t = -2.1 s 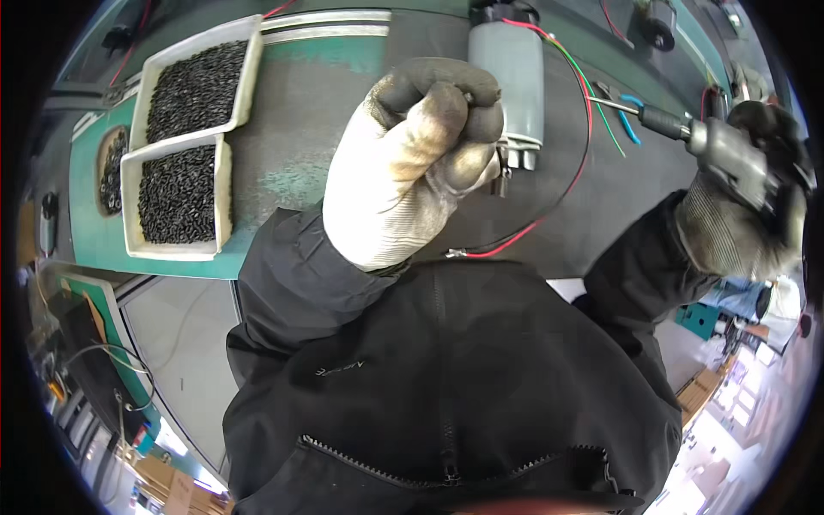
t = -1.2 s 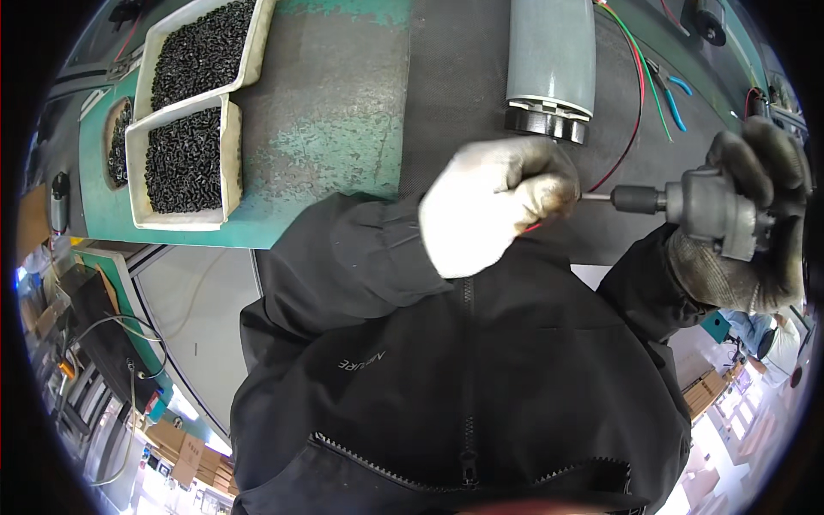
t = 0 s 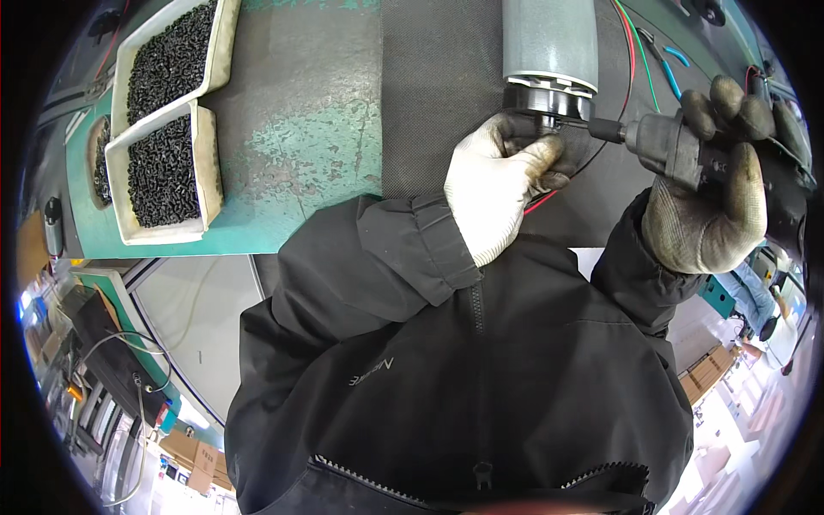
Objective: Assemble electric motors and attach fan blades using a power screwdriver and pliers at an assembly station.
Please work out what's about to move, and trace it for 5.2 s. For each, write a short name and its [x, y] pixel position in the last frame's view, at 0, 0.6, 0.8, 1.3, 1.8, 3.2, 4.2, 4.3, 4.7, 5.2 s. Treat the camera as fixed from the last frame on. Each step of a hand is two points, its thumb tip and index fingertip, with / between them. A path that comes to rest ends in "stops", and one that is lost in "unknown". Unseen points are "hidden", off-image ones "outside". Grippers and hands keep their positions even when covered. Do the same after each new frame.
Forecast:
grey and black power screwdriver: [695, 157] [690, 161] [731, 134] [720, 151] [761, 180] [737, 217] [691, 156] [683, 153] [721, 174] [780, 113]
grey electric motor with black fan: [550, 41] [527, 18] [538, 26] [538, 26] [538, 26] [538, 26] [538, 42] [536, 41] [537, 24] [536, 18]
left hand: [550, 138]/[548, 130] [519, 122]/[534, 132] [521, 130]/[544, 147] [156, 151]/[142, 136] [139, 169]/[129, 155] [559, 150]/[573, 185] [506, 125]/[543, 131] [506, 124]/[542, 130] [515, 127]/[549, 139] [530, 177]/[518, 143]
right hand: [763, 177]/[773, 125] [726, 133]/[741, 92] [757, 148]/[766, 119] [737, 147]/[733, 119] [754, 162]/[771, 125] [789, 249]/[784, 229] [760, 171]/[776, 141] [729, 150]/[738, 108] [774, 183]/[776, 132] [676, 46]/[693, 22]

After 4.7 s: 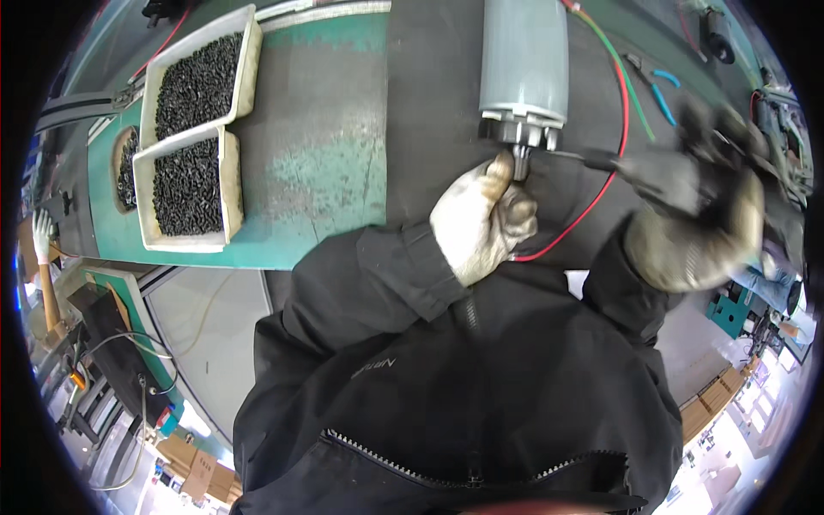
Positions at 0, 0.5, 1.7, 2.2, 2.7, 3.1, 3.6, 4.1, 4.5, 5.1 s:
grey and black power screwdriver: [695, 187] [767, 115] stops
blue-handled pliers: [653, 82] [653, 82] [653, 82] [653, 82] [653, 82] [653, 82] [699, 97] [687, 129] [757, 196] [613, 8]
left hand: [503, 157]/[536, 167] [514, 204]/[505, 172] [106, 172]/[107, 169] [107, 177]/[108, 170] [113, 176]/[114, 160] [108, 173]/[108, 160] [106, 171]/[102, 164] [352, 74]/[359, 56] [568, 53]/[548, 7] outside
right hand: [754, 188]/[755, 135] [662, 64]/[679, 38] unknown

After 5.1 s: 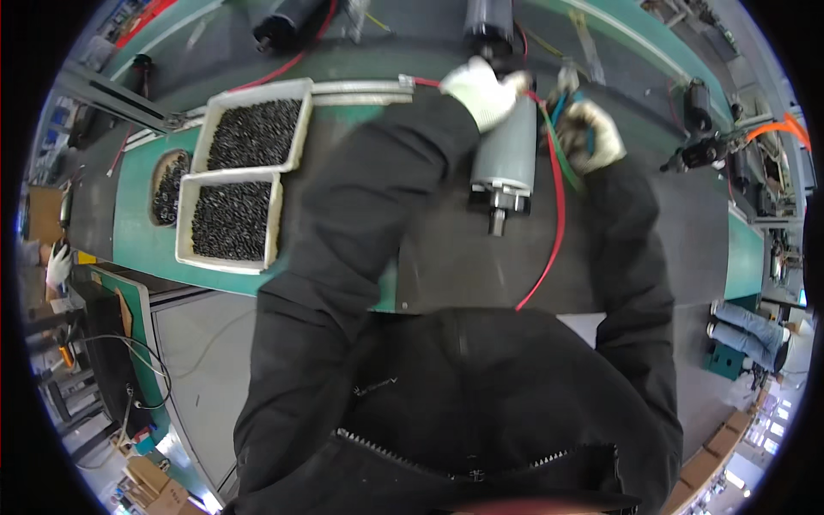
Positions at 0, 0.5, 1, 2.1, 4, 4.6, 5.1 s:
grey and black power screwdriver: [703, 153] [703, 153] [703, 153] [703, 153] [693, 215] [594, 247] [587, 217]
blue-handled pliers: [566, 98] [665, 203] [656, 223] [604, 162] stops
grey electric motor with black fan: [506, 144] [548, 208] [542, 232] [509, 28] hidden hidden hidden
grey electric motor with black fan: [697, 103] [697, 103] [697, 103] [614, 35] [484, 154] stops
left hand: [523, 82]/[481, 67] [568, 284]/[575, 83] [555, 336]/[582, 209] [371, 286]/[379, 270] [442, 201]/[471, 194] [492, 243]/[505, 260] [485, 233]/[493, 231]
right hand: [572, 110]/[558, 100] [669, 234]/[645, 155] [702, 239]/[665, 161] [587, 29]/[596, 30] [745, 239]/[754, 172] [693, 265]/[707, 221] [637, 201]/[654, 169]

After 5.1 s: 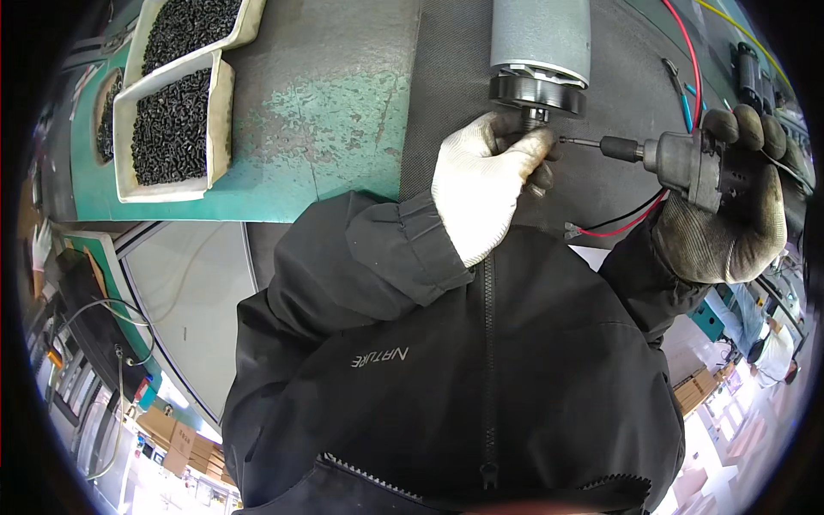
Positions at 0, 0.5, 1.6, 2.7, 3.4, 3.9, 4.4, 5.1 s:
grey and black power screwdriver: [708, 170] [687, 139] [732, 141] [733, 190] [760, 241] [772, 246] [711, 181] [687, 171]
grey electric motor with black fan: [541, 36] [506, 39] [528, 2] [573, 38] [573, 38] [573, 38] [573, 38] [574, 45]
left hand: [538, 132]/[545, 130] [500, 120]/[535, 137] [546, 126]/[533, 132] [168, 93]/[159, 101] [192, 103]/[234, 35] [579, 114]/[612, 125] [528, 128]/[550, 165] [549, 123]/[573, 144]
right hand: [772, 189]/[790, 161] [756, 156]/[768, 115] [789, 167]/[786, 132] [754, 185]/[761, 160] unknown

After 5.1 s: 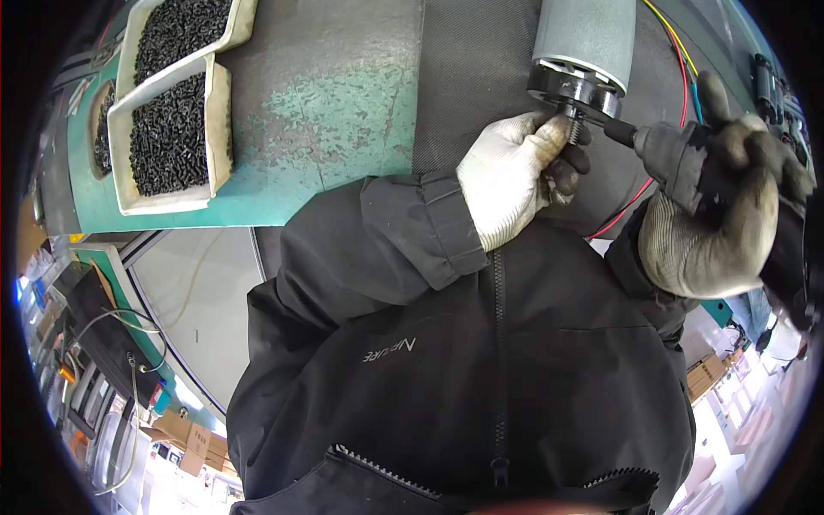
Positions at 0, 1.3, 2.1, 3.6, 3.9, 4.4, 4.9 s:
blue-handled pliers: [695, 88] [695, 88] [735, 110] hidden hidden hidden hidden
grey electric motor with black fan: [583, 36] [592, 20] [592, 20] [592, 20] [596, 13] [681, 55] [631, 130]
left hand: [561, 118]/[585, 138] [108, 157]/[108, 157] [98, 117]/[91, 118] outside outside unknown
right hand: [756, 182]/[785, 158] [700, 111]/[713, 93] [723, 123]/[730, 115] unknown

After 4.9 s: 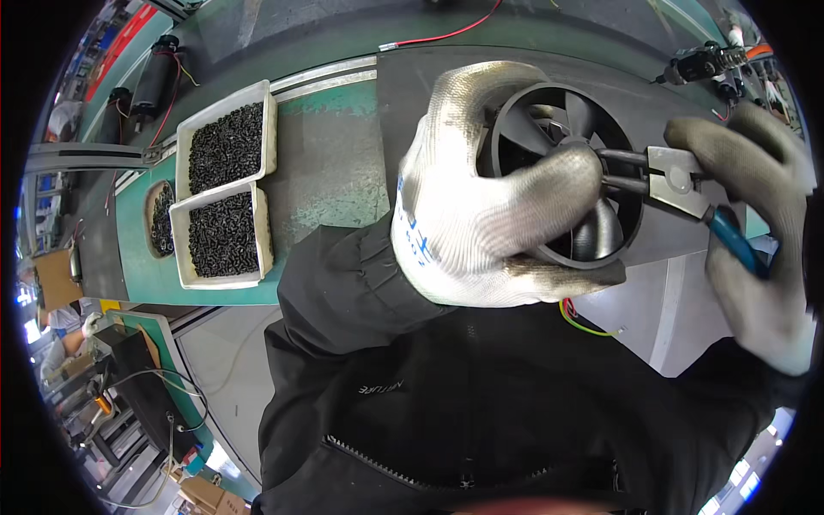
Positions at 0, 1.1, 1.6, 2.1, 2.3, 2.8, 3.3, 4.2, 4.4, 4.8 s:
grey and black power screwdriver: [702, 64] [702, 64] [702, 64] [702, 64] [702, 64] [715, 67] [639, 153] [614, 174] [616, 162] [633, 142]
blue-handled pliers: [682, 187] [606, 116] stops
grey electric motor with black fan: [564, 174] [163, 79] [163, 79] [163, 79] [163, 79] [163, 79] hidden hidden hidden hidden
grey electric motor with black fan: hidden [633, 15] outside [448, 43] [478, 67] stops
left hand: [574, 273]/[570, 157] [434, 306]/[426, 261] [343, 283]/[332, 255] [208, 154]/[199, 141] [200, 159]/[194, 141] [228, 166]/[219, 137] [456, 171]/[487, 163] [518, 177]/[527, 185] [534, 179]/[542, 192] [554, 163]/[560, 175]
right hand: [745, 200]/[697, 112] [610, 3]/outside outside [441, 76]/[475, 26] [523, 111]/[532, 75] [692, 70]/[698, 59] unknown

